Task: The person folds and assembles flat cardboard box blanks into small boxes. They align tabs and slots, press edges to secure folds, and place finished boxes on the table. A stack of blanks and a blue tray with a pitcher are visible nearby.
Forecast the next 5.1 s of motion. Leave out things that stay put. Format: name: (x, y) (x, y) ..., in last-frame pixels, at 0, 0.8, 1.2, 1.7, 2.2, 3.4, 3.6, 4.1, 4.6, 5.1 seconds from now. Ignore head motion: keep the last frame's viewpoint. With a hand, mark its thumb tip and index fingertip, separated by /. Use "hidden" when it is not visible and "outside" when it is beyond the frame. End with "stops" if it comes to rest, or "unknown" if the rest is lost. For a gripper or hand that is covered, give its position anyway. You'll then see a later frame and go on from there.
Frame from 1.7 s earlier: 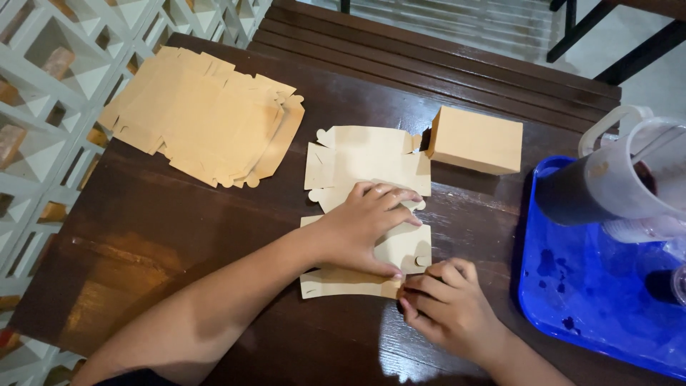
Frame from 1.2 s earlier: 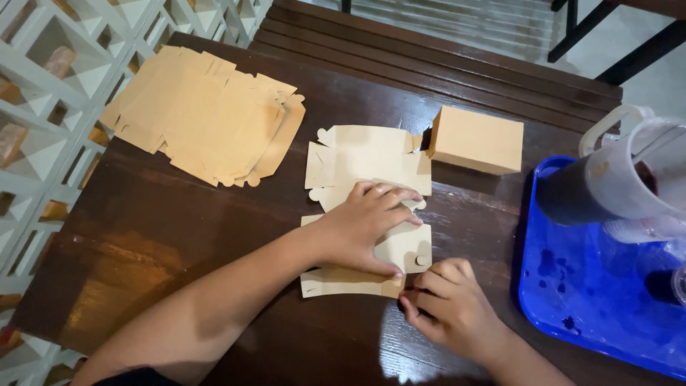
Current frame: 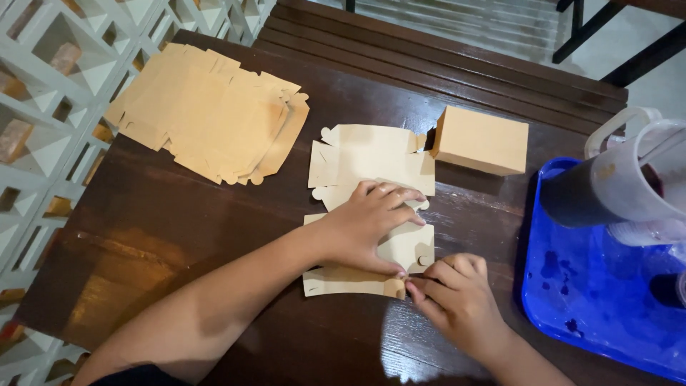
flat cardboard box blank: (371, 211) (370, 212) (369, 212) (366, 214) (319, 247) (323, 245) (318, 249) (308, 266) (361, 240) (358, 287)
left hand: (405, 277)/(419, 226) (402, 277)/(424, 230) (404, 278)/(424, 230) (404, 276)/(421, 222) (402, 257)/(399, 198) (399, 239)/(393, 181) (390, 238)/(374, 185) (341, 213)/(342, 214) (365, 174)/(360, 177) (347, 238)/(345, 212)
right hand: (408, 288)/(410, 288) (404, 297)/(406, 298) (405, 288)/(405, 283) (392, 309)/(403, 280) (396, 299)/(401, 264) (370, 352)/(365, 334) (360, 376)/(364, 337) (416, 283)/(419, 288) (475, 276)/(464, 245) (463, 256)/(475, 242)

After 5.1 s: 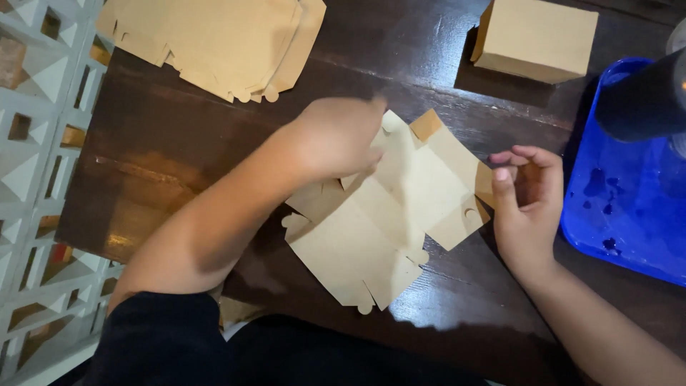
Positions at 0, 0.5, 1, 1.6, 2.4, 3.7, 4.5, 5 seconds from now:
flat cardboard box blank: (384, 204) (385, 206) (420, 226) (374, 221) (376, 232) (376, 213) stops
left hand: (372, 153)/(369, 126) (412, 125)/(416, 124) (413, 142)/(415, 136) (406, 147)/(411, 133) (403, 153)/(402, 143) (402, 150)/(412, 130) stops
right hand: (501, 168)/(517, 153) (501, 198)/(512, 149) (488, 168)/(508, 145) (452, 165)/(459, 152) (422, 159)/(451, 144) (420, 144)/(426, 156) (427, 139)/(430, 138) (431, 135)/(435, 142)

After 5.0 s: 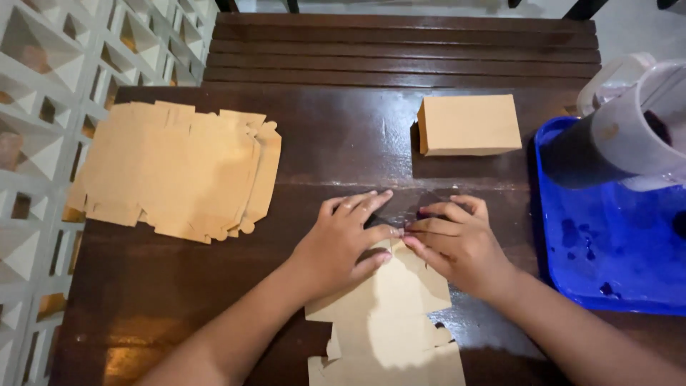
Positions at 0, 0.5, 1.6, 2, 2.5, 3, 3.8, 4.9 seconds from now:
right hand: (409, 240)/(415, 243) (407, 243)/(413, 246) (403, 251)/(409, 252) stops

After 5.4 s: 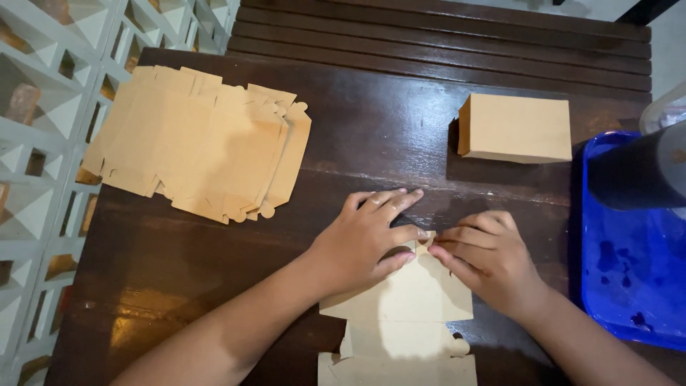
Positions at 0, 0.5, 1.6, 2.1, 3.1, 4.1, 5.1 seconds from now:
right hand: (431, 254)/(437, 250) (433, 246)/(438, 245) (430, 254)/(434, 253) (431, 258)/(436, 260) stops

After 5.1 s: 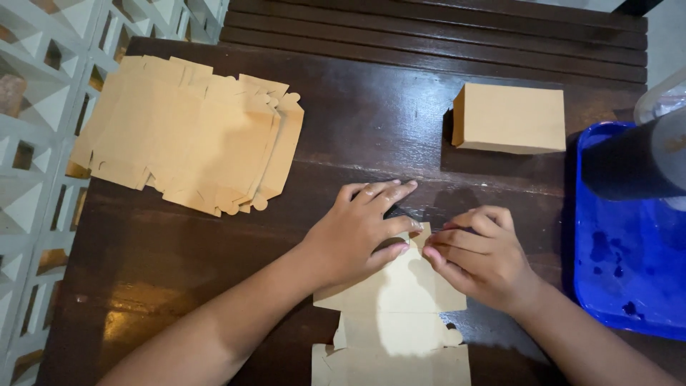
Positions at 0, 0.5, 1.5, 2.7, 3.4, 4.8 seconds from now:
left hand: (406, 247)/(412, 230) (405, 247)/(413, 231) (407, 246)/(412, 231) (405, 247)/(412, 231) (388, 223)/(364, 230) (383, 220)/(349, 227)
right hand: (424, 251)/(430, 254) (426, 250)/(432, 252) (425, 245)/(430, 250) (429, 228)/(432, 232) (427, 234)/(436, 251) (421, 243)/(430, 256)

